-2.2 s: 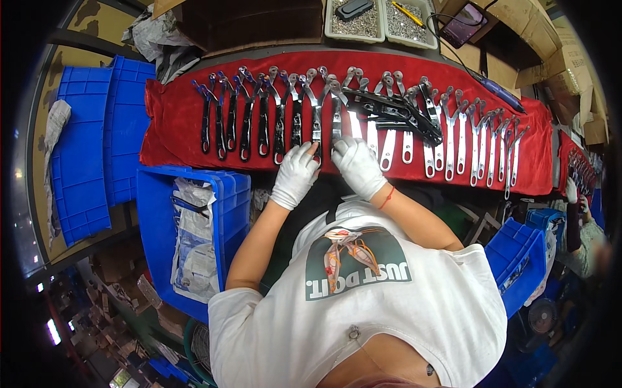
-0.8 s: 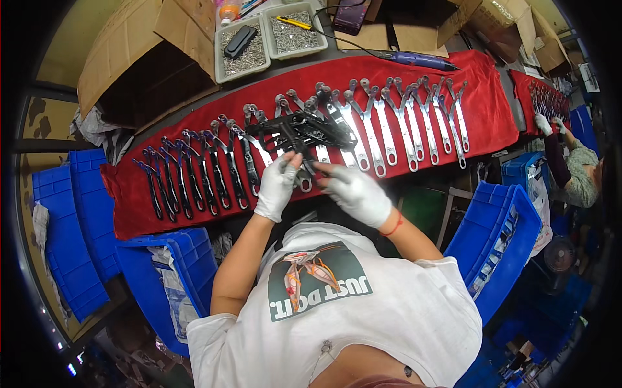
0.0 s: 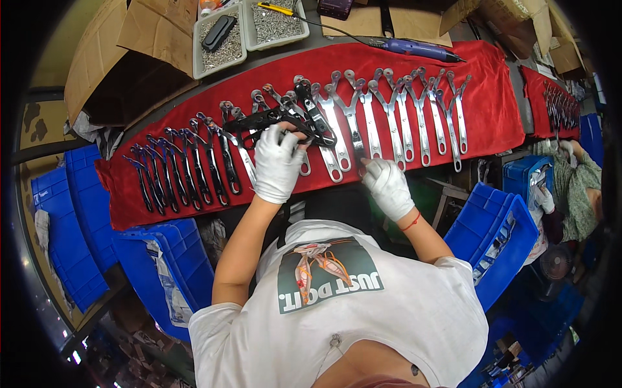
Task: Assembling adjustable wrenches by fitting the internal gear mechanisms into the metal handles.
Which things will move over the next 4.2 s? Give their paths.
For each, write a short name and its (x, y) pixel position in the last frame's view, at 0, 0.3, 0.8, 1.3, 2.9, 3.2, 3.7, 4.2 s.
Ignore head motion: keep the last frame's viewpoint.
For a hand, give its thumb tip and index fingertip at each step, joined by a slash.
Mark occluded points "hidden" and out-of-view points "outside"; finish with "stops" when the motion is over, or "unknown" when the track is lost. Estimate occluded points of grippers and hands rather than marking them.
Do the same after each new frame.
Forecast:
black plastic handle cover: (360, 153) (355, 137) stops
black plastic handle cover: hidden (269, 132) (328, 138) (381, 128) (369, 127) stops
black plastic handle cover: hidden hidden (365, 111) (406, 133) (395, 138) (394, 136) (396, 140) (396, 140)
black plastic handle cover: hidden hidden hidden hidden hidden hidden (319, 141) (338, 125)
left hand: (306, 146)/(304, 137) (268, 138)/(265, 135) (339, 183)/(331, 176) (387, 163)/(384, 159) (373, 167)/(374, 157) (379, 167)/(377, 155) (314, 131)/(307, 117) (289, 157)/(279, 153)
right hand: (372, 181)/(369, 174) (359, 167)/(361, 158) (382, 148)/(385, 141) (413, 169)/(415, 165) (408, 174)/(407, 167) (405, 172)/(404, 165) (343, 151)/(345, 140) (360, 113)/(363, 107)

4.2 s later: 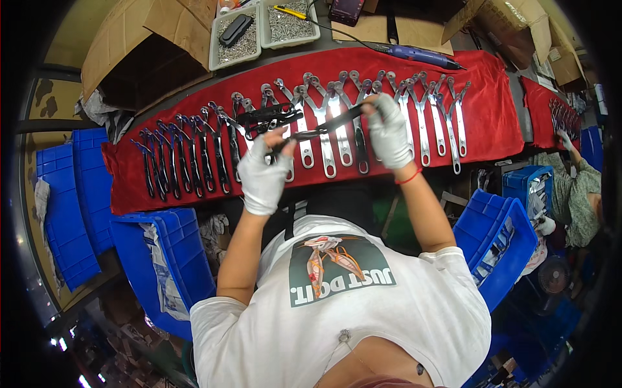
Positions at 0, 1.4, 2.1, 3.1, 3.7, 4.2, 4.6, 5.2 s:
black plastic handle cover: (296, 138) (326, 144) (327, 141) (329, 142) (331, 140) (322, 146) stops
black plastic handle cover: (342, 118) (342, 132) (342, 135) (340, 134) (343, 132) (339, 134) stops
black plastic handle cover: hidden (270, 143) (270, 143) (270, 143) (270, 143) (271, 133) (271, 138) (255, 152)
black plastic handle cover: hidden hidden hidden (270, 115) (270, 115) (270, 115) (265, 114) (313, 135)
left hand: (294, 145)/(285, 140) (327, 183)/(324, 174) (338, 179)/(334, 171) (328, 181)/(327, 162) (341, 177)/(340, 149) (303, 156)/(291, 137) (279, 153)/(264, 149) (273, 173)/(254, 163)
right hand: (363, 108)/(366, 103) (356, 162)/(353, 152) (358, 169)/(354, 163) (358, 166)/(355, 160) (362, 167)/(360, 162) (326, 135)/(327, 127) (288, 114)/(296, 103) (322, 175)/(318, 165)

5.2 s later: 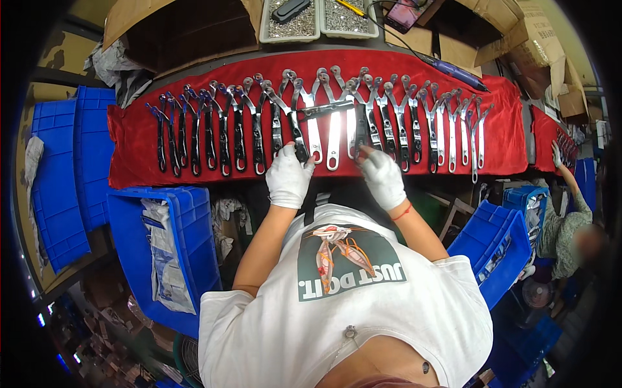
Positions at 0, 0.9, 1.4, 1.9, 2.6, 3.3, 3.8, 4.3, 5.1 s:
black plastic handle cover: (362, 128) hidden hidden (360, 132) (361, 129) (336, 132) (331, 126) stops
black plastic handle cover: (326, 110) (300, 116) (327, 100) (314, 129) stops
left hand: (312, 160)/(293, 146) (303, 177)/(300, 171) (306, 174)/(302, 170) (307, 174)/(305, 165) (315, 169)/(316, 162) (329, 177)/(331, 161) (332, 176)/(333, 163) (346, 155)/(348, 137) (399, 145)/(405, 133)
right hand: (364, 168)/(363, 157) (320, 113)/(319, 106) (337, 131)/(342, 123) (326, 165)/(322, 156) (359, 165)/(359, 157) (339, 173)/(339, 166) (421, 93)/(421, 82) (440, 34)/(443, 34) (437, 9)/outside

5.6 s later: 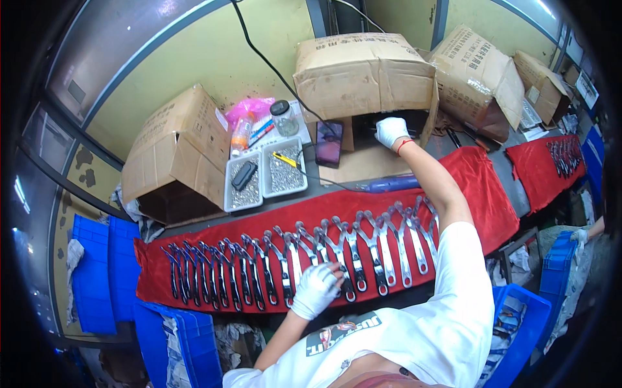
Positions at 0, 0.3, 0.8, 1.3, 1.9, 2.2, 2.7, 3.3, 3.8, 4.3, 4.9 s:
black plastic handle cover: hidden hidden (290, 248) (296, 259) (295, 259) (295, 260) (295, 260) hidden hidden hidden hidden
black plastic handle cover: hidden (386, 133) (387, 232) (390, 256) (389, 265) (381, 256) (360, 254) (377, 233) (392, 252) (385, 255) (385, 251)
black plastic handle cover: hidden hidden (415, 256) (407, 282) (403, 280) (398, 282) (407, 259) (429, 241) (408, 257) stops
left hand: (342, 282)/(342, 275) (345, 248)/(346, 228) (301, 259)/(288, 244) (306, 272)/(291, 260) (306, 275)/(296, 262) (322, 274)/(311, 259) (355, 252)/(356, 250) (393, 245)/(379, 234) (395, 287)/(395, 276) (390, 285)/(389, 279) (392, 284)/(390, 278)
right hand: (381, 130)/(381, 128) (414, 150)/(410, 139) (404, 243)/(403, 238) (406, 257)/(401, 266) (399, 261)/(394, 272) (393, 264)/(389, 266) (417, 251)/(414, 253) (432, 259)/(432, 253) (414, 284)/(413, 278) (419, 277)/(425, 268) (419, 284)/(419, 278)

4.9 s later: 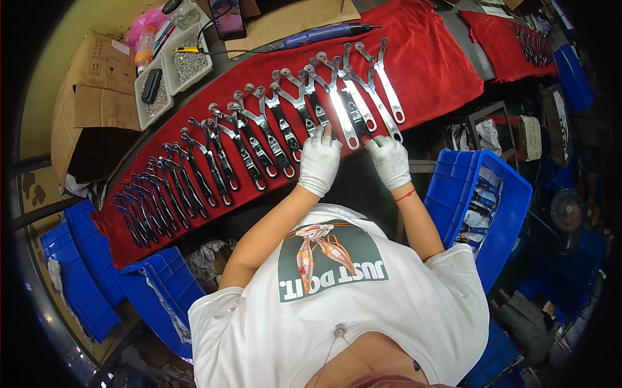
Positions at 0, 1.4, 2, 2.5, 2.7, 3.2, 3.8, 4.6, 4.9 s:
black plastic handle cover: (320, 113) (313, 131) stops
black plastic handle cover: (355, 113) (345, 125) (345, 125) (345, 125) (345, 125) (345, 125) hidden hidden hidden
black plastic handle cover: hidden hidden hidden hidden outside outside (428, 103) (396, 109) (392, 107)
left hand: (340, 152)/(335, 144) (318, 92)/(315, 74) (285, 77)/(281, 64) (289, 38)/(290, 33) outside outside (367, 138)/(364, 135) (370, 135)/(367, 127) (372, 133)/(368, 128)
right hand: (372, 148)/(370, 140) (287, 16)/(290, 12) (274, 12)/(276, 14) outside outside (403, 18)/(395, 21) (413, 120)/(421, 118) (392, 131)/(406, 126) (385, 132)/(396, 126)

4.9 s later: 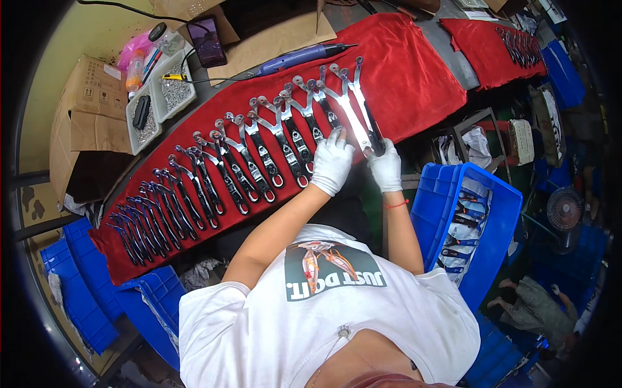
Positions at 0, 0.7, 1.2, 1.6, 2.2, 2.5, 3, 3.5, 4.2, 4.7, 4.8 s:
black plastic handle cover: (371, 126) (383, 118) (354, 115) (369, 107) (365, 108) stops
black plastic handle cover: hidden hidden (348, 129) (330, 131) (306, 153) (301, 158) (310, 146) (342, 127) (350, 123) (345, 121) (345, 121)
left hand: (351, 154)/(347, 149) (353, 151)/(349, 146) (353, 129)/(352, 132) (312, 122)/(312, 125) (283, 147)/(281, 149) (278, 151)/(275, 151) (283, 140)/(287, 140) (324, 146)/(322, 143) (299, 180)/(303, 173) (239, 172)/(237, 161) (213, 161)/(208, 149)
right hand: (365, 152)/(376, 145) (375, 134)/(388, 135) (358, 138)/(364, 131) (368, 126)/(383, 114) (369, 135)/(373, 117) (374, 133)/(375, 116) (375, 128)/(379, 116) (348, 133)/(351, 124) (356, 130)/(363, 118) (353, 121)/(359, 116) (341, 105)/(346, 99)

